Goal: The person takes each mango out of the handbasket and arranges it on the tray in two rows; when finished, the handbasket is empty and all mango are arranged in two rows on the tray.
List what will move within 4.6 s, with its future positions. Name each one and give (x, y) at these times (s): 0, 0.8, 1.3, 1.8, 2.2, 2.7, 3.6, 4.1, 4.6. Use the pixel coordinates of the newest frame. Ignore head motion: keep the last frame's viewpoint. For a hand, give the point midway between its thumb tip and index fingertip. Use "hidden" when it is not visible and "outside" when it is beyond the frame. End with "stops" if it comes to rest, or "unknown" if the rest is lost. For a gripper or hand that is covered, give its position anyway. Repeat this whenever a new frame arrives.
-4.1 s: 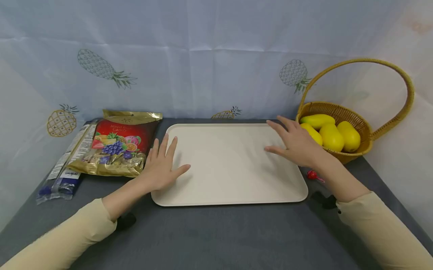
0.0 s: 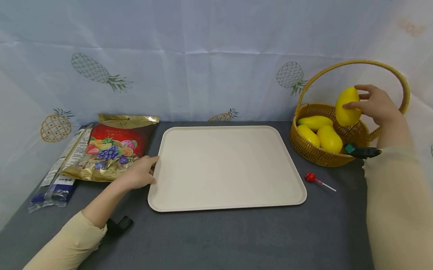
yellow mango: (348, 106) (294, 99) (254, 114) (228, 124) (212, 132) (198, 140) (195, 140) (198, 140) (200, 140)
right hand: (354, 92) (299, 85) (255, 101) (227, 112) (210, 120) (195, 128) (194, 129) (199, 130) (202, 130)

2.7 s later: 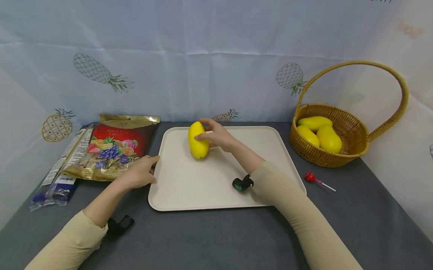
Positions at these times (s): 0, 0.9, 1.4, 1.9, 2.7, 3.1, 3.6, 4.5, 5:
right hand: (196, 128) (195, 129) (199, 130) (202, 130) (209, 122) (216, 111) (238, 97) (306, 75) (326, 82)

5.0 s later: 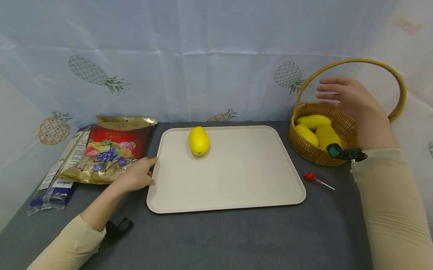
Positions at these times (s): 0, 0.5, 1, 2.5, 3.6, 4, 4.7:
yellow mango: (328, 137) (328, 137) (328, 137) (327, 138) (331, 119) (311, 109) (245, 132)
right hand: (324, 81) (340, 89) (343, 101) (329, 125) (335, 105) (315, 96) (245, 121)

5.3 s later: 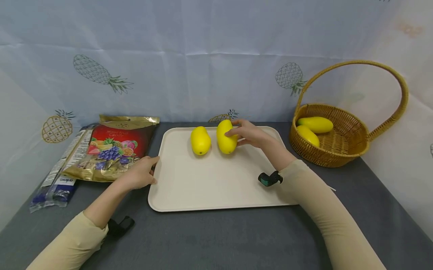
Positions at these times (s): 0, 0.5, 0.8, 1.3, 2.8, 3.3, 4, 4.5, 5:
right hand: (228, 128) (227, 129) (227, 129) (228, 130) (243, 115) (272, 96) (311, 93) (319, 100) (319, 120)

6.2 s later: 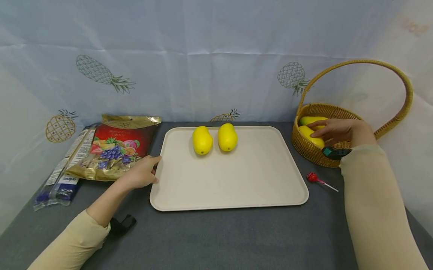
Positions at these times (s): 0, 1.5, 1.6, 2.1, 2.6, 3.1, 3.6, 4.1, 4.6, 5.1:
yellow mango: (312, 137) (236, 131) (231, 136) (214, 159) (210, 174) (208, 177) stops
right hand: (313, 130) (237, 119) (231, 124) (212, 149) (207, 163) (204, 167) (205, 167) (206, 167) (215, 158) (239, 122)

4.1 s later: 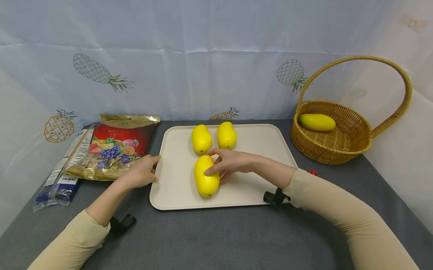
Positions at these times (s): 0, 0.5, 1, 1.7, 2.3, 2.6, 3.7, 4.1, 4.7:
right hand: (205, 165) (214, 157) (238, 120) (295, 88) (321, 87) (331, 90) (323, 115) (324, 122) (323, 120)

